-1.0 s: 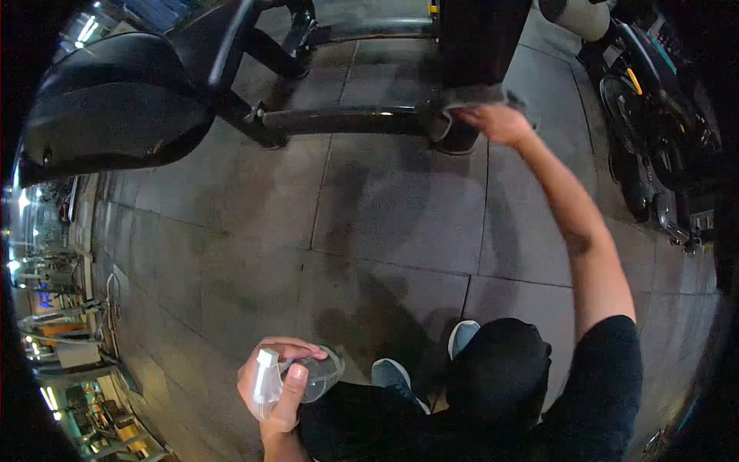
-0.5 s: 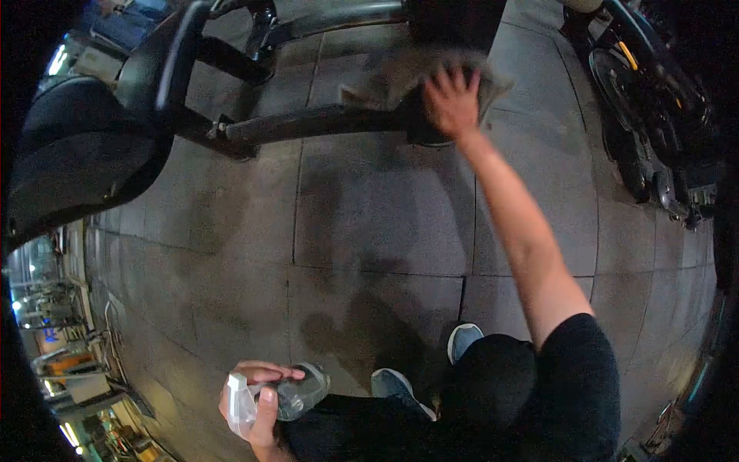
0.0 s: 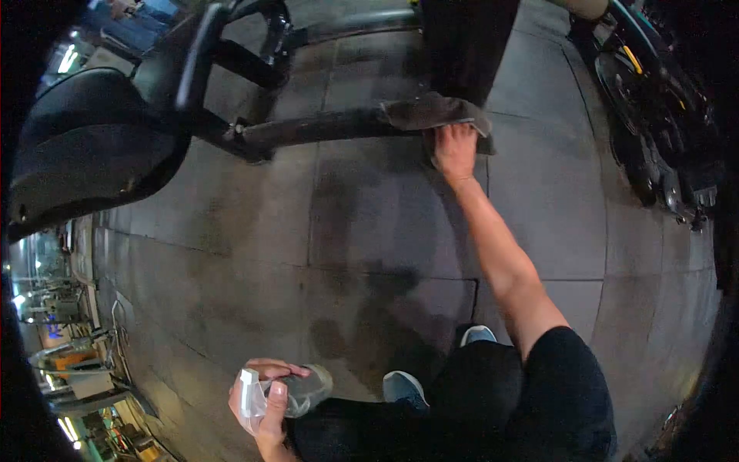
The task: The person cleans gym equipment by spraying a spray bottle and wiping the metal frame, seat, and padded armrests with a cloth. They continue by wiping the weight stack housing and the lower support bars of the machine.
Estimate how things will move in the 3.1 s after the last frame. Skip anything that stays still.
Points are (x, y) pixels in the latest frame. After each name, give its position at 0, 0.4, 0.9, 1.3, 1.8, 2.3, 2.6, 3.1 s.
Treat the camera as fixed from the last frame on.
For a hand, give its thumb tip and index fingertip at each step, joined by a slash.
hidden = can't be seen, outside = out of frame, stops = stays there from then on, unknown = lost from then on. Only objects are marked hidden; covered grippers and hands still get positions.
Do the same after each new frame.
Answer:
gray cleaning cloth: (441, 115) (457, 27) (455, 137) (471, 22) (449, 129) (468, 130) (484, 7) (469, 108)
clear spray bottle: (286, 393) (288, 382) (306, 387) (310, 402) (291, 406) (298, 417) (303, 407) (304, 400)
left hand: (281, 382)/(278, 370) (279, 367)/(282, 359) (302, 376)/(301, 364) (306, 396)/(306, 381) (284, 403)/(282, 392) (294, 417)/(291, 399) (301, 400)/(300, 385) (298, 395)/(298, 380)
right hand: (440, 129)/(443, 116) outside (453, 115)/(469, 98) outside (428, 115)/(456, 101) (448, 108)/(458, 85) outside (465, 93)/(486, 77)

